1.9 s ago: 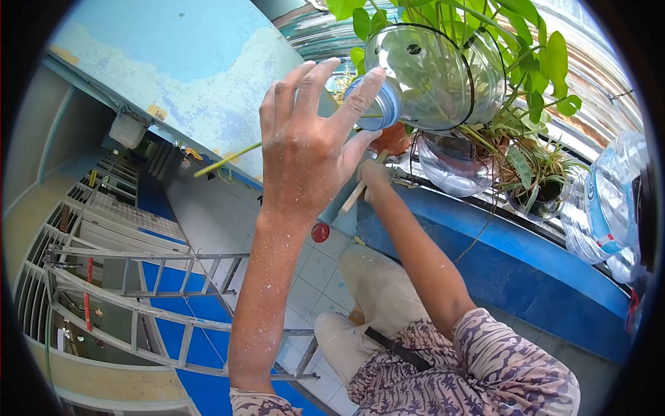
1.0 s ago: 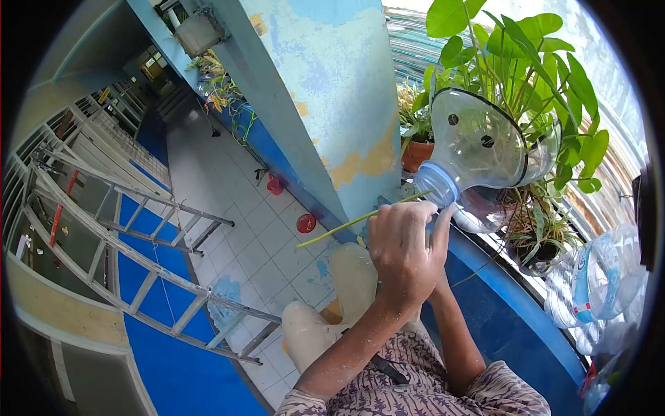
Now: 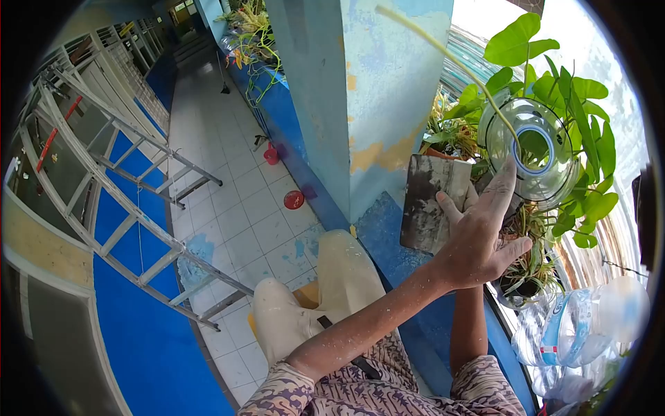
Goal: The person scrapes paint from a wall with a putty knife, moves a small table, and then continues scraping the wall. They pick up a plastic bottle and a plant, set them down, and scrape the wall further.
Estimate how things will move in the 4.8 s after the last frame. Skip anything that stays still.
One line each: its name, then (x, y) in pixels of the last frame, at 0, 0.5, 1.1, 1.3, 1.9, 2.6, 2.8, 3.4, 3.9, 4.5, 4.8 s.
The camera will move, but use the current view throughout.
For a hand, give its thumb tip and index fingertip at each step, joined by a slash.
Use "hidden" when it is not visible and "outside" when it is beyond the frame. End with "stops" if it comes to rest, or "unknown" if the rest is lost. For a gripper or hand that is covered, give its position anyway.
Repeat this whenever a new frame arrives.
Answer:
wide metal putty knife: (434, 203) (428, 267) (424, 270) (436, 279) (471, 328) (504, 380) (502, 379) stops
cut clear plastic bottle planter with painted eyes: (531, 149) (541, 149) (520, 174) (481, 191) (429, 235) (429, 240) stops
left hand: (527, 246)/(505, 159) (449, 210)/(493, 164) (415, 236)/(429, 212) (400, 250)/(407, 231) (393, 238)/(394, 223) (388, 245)/(389, 231) (385, 247)/(386, 233) (388, 244)/(389, 230) (393, 237)/(395, 222) (400, 215)/(398, 200) (400, 218)/(400, 202)
right hand: (432, 249)/(428, 243) (424, 233)/(418, 223) (430, 239)/(422, 231) (440, 242)/(434, 231) (453, 319)/(451, 302) (517, 370)/(515, 370) (518, 370)/(516, 370) (517, 361)/(512, 364) (519, 360)/(512, 366) (520, 363)/(515, 370) (519, 365)/(515, 371)

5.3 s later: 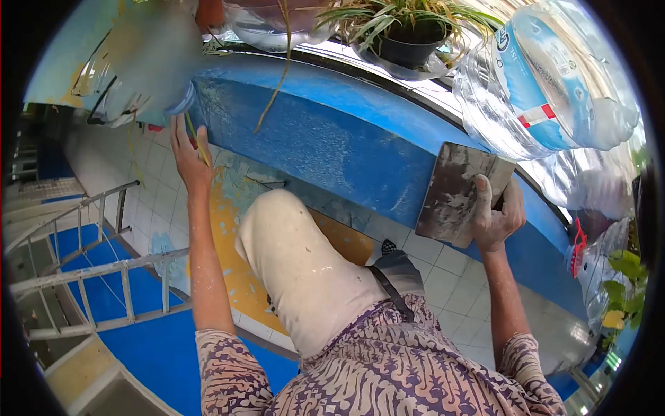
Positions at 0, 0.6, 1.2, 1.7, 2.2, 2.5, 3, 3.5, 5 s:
wide metal putty knife: (462, 194) (462, 200) (460, 200) (455, 202) (359, 249) (314, 237) (297, 247) (279, 260) (339, 233)
left hand: (202, 125)/(181, 114) (298, 268)/(272, 261) (342, 241)/(312, 228) unknown
right hand: (478, 175)/(491, 184) (468, 182)/(486, 179) (467, 185)/(484, 182) (471, 183)/(481, 179) (364, 248)/(369, 235) (319, 236)/(321, 225) (298, 244)/(298, 235) (276, 253)/(275, 245) (333, 208)/(335, 209)

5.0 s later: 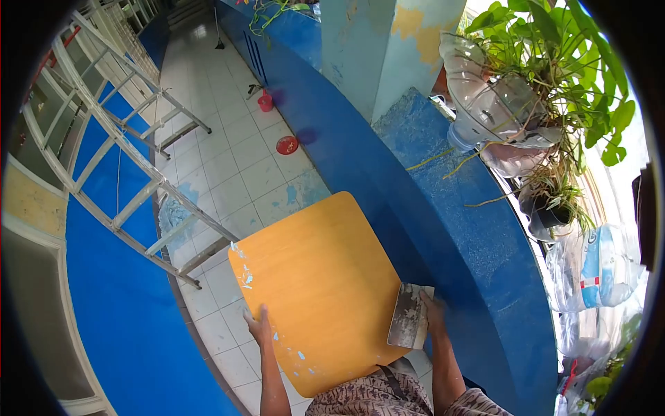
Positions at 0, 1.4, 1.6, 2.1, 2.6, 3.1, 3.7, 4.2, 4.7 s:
wide metal putty knife: (410, 315) (419, 386) (419, 388) (436, 400) outside outside (276, 410) (204, 325) (241, 267)
left hand: (263, 305)/(247, 307) (307, 363)/(296, 363) (309, 377)/(305, 379) (328, 415)/(329, 412) outside outside (242, 409)/(246, 395) (199, 314)/(203, 304) (243, 251)/(250, 247)
right hand: (421, 293)/(417, 294) (436, 375)/(435, 370) (435, 379)/(433, 375) (448, 389)/(446, 385) outside outside (279, 410)/(284, 401) (232, 363)/(249, 345) (299, 324)/(322, 326)

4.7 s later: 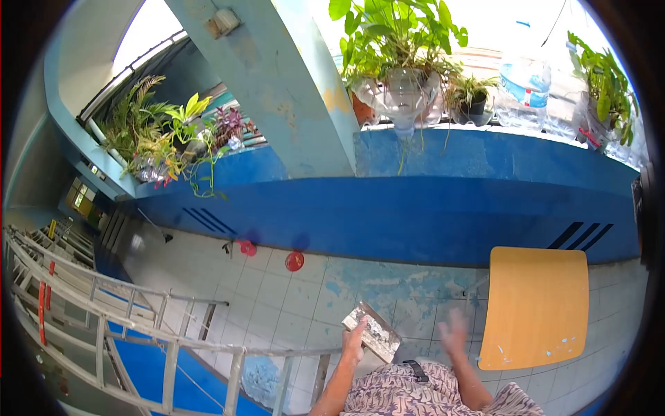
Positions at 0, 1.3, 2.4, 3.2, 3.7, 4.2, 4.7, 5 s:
wide metal putty knife: (372, 332) (369, 129) (361, 101) (342, 87) (341, 99) (338, 96) (340, 98) (344, 101)
cut clear plastic bottle planter with painted eyes: (405, 102) (405, 102) (410, 43) (400, 40) (400, 38) (401, 39) stops
left hand: (364, 320)/(363, 316) (391, 104)/(349, 103) (402, 26)/(377, 8) (397, 20)/(387, 20) (409, 13)/(386, 10) (407, 7)/(389, 11) (405, 13)/(395, 13) (404, 13)/(394, 11)
right hand: (441, 327)/(454, 311) (358, 137)/(358, 120) (359, 106)/(356, 90) (353, 103)/(347, 81) (343, 113)/(345, 92) (343, 108)/(345, 87) (343, 107)/(347, 94) (345, 108)/(348, 93)

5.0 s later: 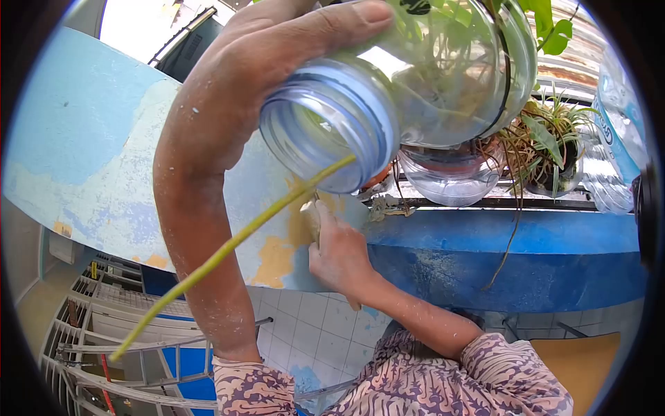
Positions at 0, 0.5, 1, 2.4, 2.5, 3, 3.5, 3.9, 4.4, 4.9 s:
wide metal putty knife: (314, 220) (325, 205) (338, 207) (358, 231) (354, 245) (367, 239) (380, 233) (388, 234) (383, 289) (305, 254)
cut clear plastic bottle planter with painted eyes: (416, 71) (412, 74) (412, 79) (440, 112) (416, 103) (384, 193) (339, 97) (384, 48) (327, 81) (354, 135)
left hand: outside outside outside/(361, 11) (360, 113)/(371, 55) (338, 154)/(362, 84) (413, 285)/(314, 243) (420, 216)/(264, 140) (411, 150)/(304, 21) (343, 200)/(265, 79) (380, 267)/(307, 240)
right hand: (316, 238)/(321, 195) (325, 231)/(335, 198) (332, 224)/(339, 200) (347, 195)/(346, 193) (323, 186)/(321, 180) (416, 208)/(401, 185) (380, 186)/(370, 176) (387, 212)/(388, 160) (370, 267)/(363, 211) (337, 263)/(302, 223)

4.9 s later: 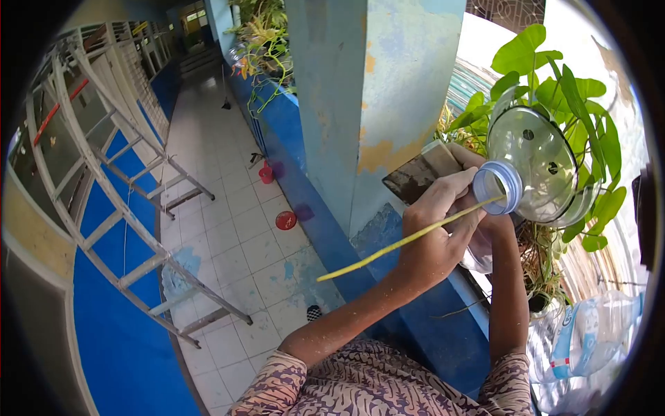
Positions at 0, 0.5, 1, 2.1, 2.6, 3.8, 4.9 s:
wide metal putty knife: (421, 175) (417, 146) (395, 160) (394, 151) (374, 184) (408, 139) (406, 160)
cut clear plastic bottle planter with painted eyes: (528, 166) (509, 182) (452, 230) (452, 230) (452, 230) (452, 230) (466, 237)
left hand: (481, 215)/(471, 170) (453, 248)/(446, 195) (355, 206)/(338, 186) (337, 184)/(334, 174) (334, 189)/(332, 181) (346, 189)/(339, 176) (458, 294)/(445, 251)
right hand: (438, 197)/(436, 161) (406, 144)/(424, 130) (383, 170)/(401, 148) (378, 156)/(402, 141) (365, 192)/(384, 171) (392, 138)/(421, 129) (394, 169)/(419, 152)

